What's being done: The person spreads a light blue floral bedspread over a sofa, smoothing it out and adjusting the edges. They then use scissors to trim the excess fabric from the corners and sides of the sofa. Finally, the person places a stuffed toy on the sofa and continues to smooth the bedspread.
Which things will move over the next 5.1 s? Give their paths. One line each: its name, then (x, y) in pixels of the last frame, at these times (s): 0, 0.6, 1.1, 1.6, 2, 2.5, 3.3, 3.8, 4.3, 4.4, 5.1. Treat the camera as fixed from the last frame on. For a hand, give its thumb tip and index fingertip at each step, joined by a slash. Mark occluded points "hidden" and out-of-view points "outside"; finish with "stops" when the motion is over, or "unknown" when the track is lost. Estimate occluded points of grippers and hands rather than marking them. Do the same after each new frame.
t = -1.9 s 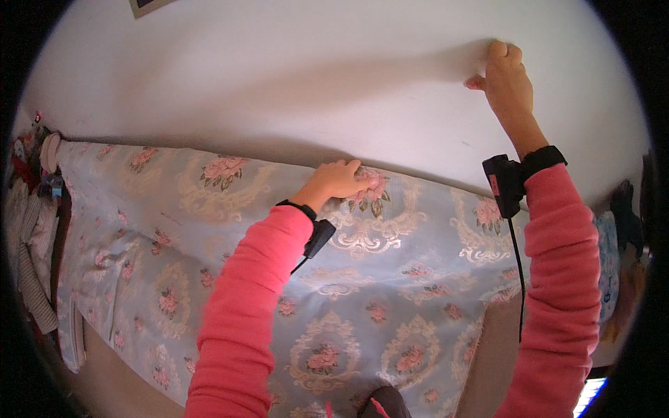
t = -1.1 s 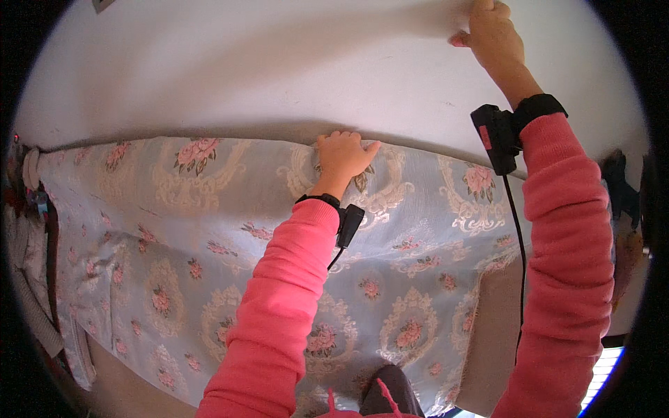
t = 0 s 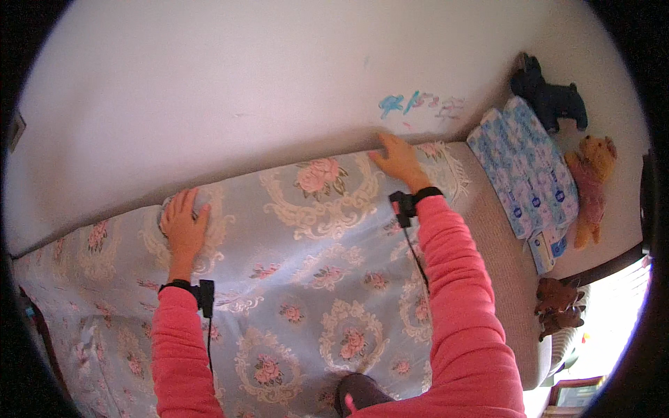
light blue floral bedspread: (261, 293) (279, 303) (275, 296) (329, 273) (247, 306) (195, 334) (98, 390) stops
left hand: (203, 209)/(192, 190) (180, 207)/(169, 211) (181, 181)/(177, 183) (175, 209)/(161, 208) (178, 200)/(173, 203) (229, 336)/(213, 321) outside outside unknown
right hand: (371, 152)/(378, 138) (443, 158)/(451, 159) (450, 140)/(453, 139) (461, 159)/(464, 159) (458, 158)/(459, 157) (461, 164)/(461, 158) outside outside outside outside outside

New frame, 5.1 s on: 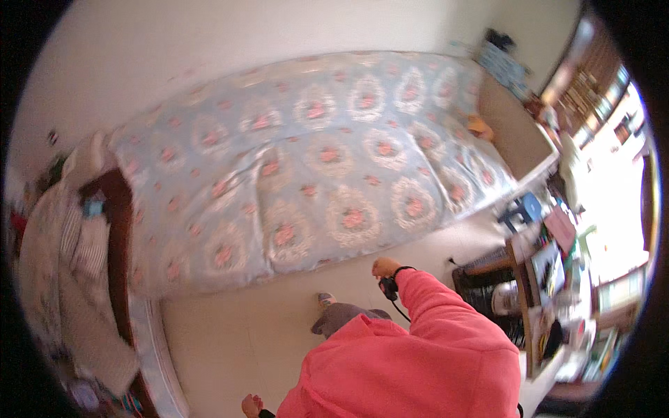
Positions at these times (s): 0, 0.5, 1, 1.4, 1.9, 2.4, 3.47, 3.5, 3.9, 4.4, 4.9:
light blue floral bedspread: (308, 167) (308, 167) (308, 167) (308, 167) (308, 167) (220, 210) (229, 212) (229, 213) (224, 205) (231, 212) (219, 210)
left hand: (249, 390)/(252, 390) (225, 304)/(228, 304) (191, 291)/(193, 292) (185, 273)/(188, 274) (203, 288)/(202, 286) (184, 241)/(178, 231) (167, 183)/(164, 176) (167, 183)/(164, 177) (170, 185)/(167, 179) (170, 187)/(167, 182) (173, 208)/(168, 202)
right hand: (377, 274)/(378, 274) (366, 260)/(366, 262) (323, 278)/(322, 281) (306, 277)/(310, 280) (283, 245)/(285, 240) (222, 227)/(219, 218) (203, 167)/(198, 165) (202, 167)/(198, 165) (191, 175)/(187, 174) stops

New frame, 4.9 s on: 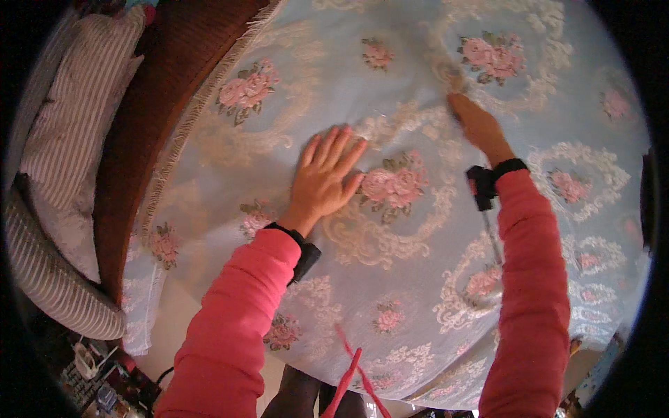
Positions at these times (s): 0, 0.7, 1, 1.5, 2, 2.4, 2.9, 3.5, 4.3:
light blue floral bedspread: (408, 193) (458, 228) (458, 228) (458, 228) (458, 228) (511, 338) (541, 336) stops
left hand: (360, 172)/(364, 139) (363, 251)/(367, 226) (404, 367)/(421, 354) (414, 372)/(435, 359) (419, 398)/(432, 388) (404, 404)/(413, 395) (409, 405)/(415, 395) (470, 407)/(472, 400) outside
right hand: (460, 115)/(450, 97) (447, 399)/(458, 390) (432, 394)/(439, 385) (479, 396)/(488, 390) (470, 399)/(477, 396) (486, 381)/(485, 379) outside outside outside

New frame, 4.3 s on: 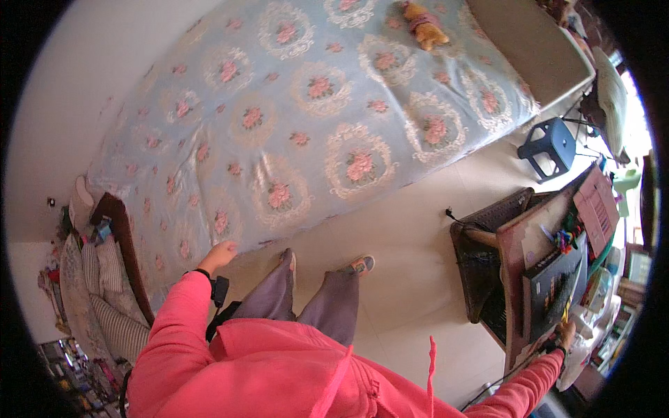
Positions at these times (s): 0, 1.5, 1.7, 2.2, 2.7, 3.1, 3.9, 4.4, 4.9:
light blue floral bedspread: (287, 115) (233, 157) (233, 156) (233, 156) (233, 156) (233, 157) (268, 160) stops
gold-handled scissors: (567, 311) (276, 187) (273, 183) (269, 180) (267, 180) (267, 180) (238, 220) (177, 242) (164, 254)
left hand: (236, 252)/(235, 246) (257, 177)/(257, 178) (257, 177)/(256, 178) (257, 177)/(256, 178) (256, 177)/(256, 179) (257, 177)/(256, 178) (193, 252)/(195, 251) (152, 267)/(154, 268) (153, 267)/(149, 266)
right hand: (560, 321)/(561, 327) (302, 197)/(303, 187) (297, 192)/(297, 181) (291, 187)/(291, 177) (289, 184)/(289, 176) (288, 185)/(288, 176) (257, 222)/(255, 215) (185, 242)/(184, 237) (171, 254)/(170, 248)

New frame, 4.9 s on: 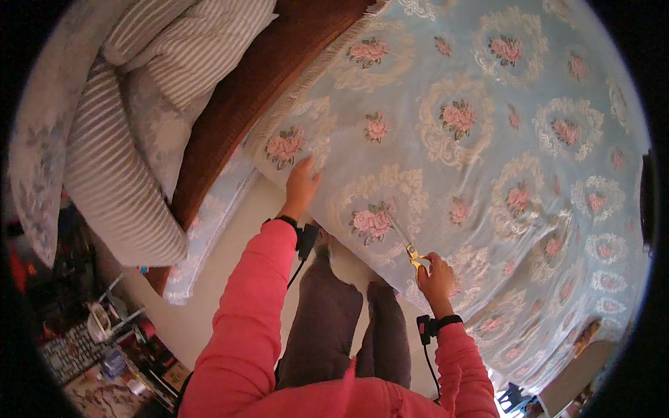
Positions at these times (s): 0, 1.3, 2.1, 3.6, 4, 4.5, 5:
gold-handled scissors: (411, 249) (342, 173) (334, 160) (399, 213) (444, 168) (452, 142) (452, 98)
left hand: (319, 174)/(311, 157) (315, 142)/(313, 142) (317, 144)/(315, 145) (353, 113)/(351, 115) (437, 79)/(433, 75) (445, 70)/(441, 68) (448, 73)/(445, 70)
right hand: (423, 268)/(429, 258) (352, 191)/(367, 180) (344, 177)/(359, 168) (395, 240)/(409, 235) (441, 193)/(454, 190) (455, 164)/(469, 159) (456, 120)/(469, 117)

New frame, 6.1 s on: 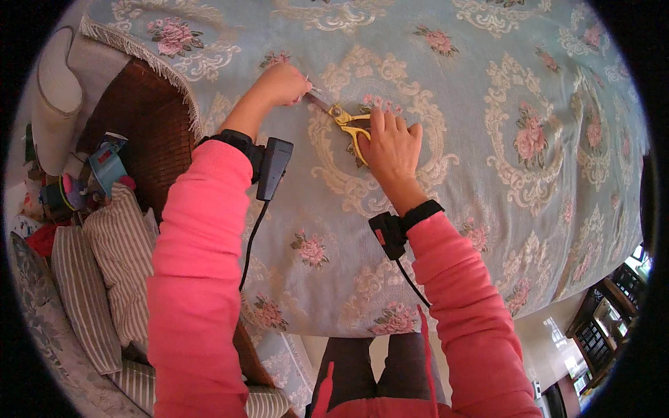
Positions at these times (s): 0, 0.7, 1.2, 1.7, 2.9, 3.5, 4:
gold-handled scissors: (336, 112) (414, 234) (426, 334) (458, 367) (532, 358) (574, 299) (585, 263)
left hand: (309, 89)/(296, 97) (294, 232)/(297, 234) (314, 326)/(308, 325) (358, 348)/(361, 341) (540, 325)/(539, 321) (571, 223)/(569, 216) (572, 221)/(569, 219)
right hand: (366, 133)/(378, 114) (435, 254)/(448, 237) (437, 350)/(448, 342) (458, 383)/(466, 378) (525, 372)/(529, 368) (572, 316)/(576, 309) (587, 275)/(594, 265)

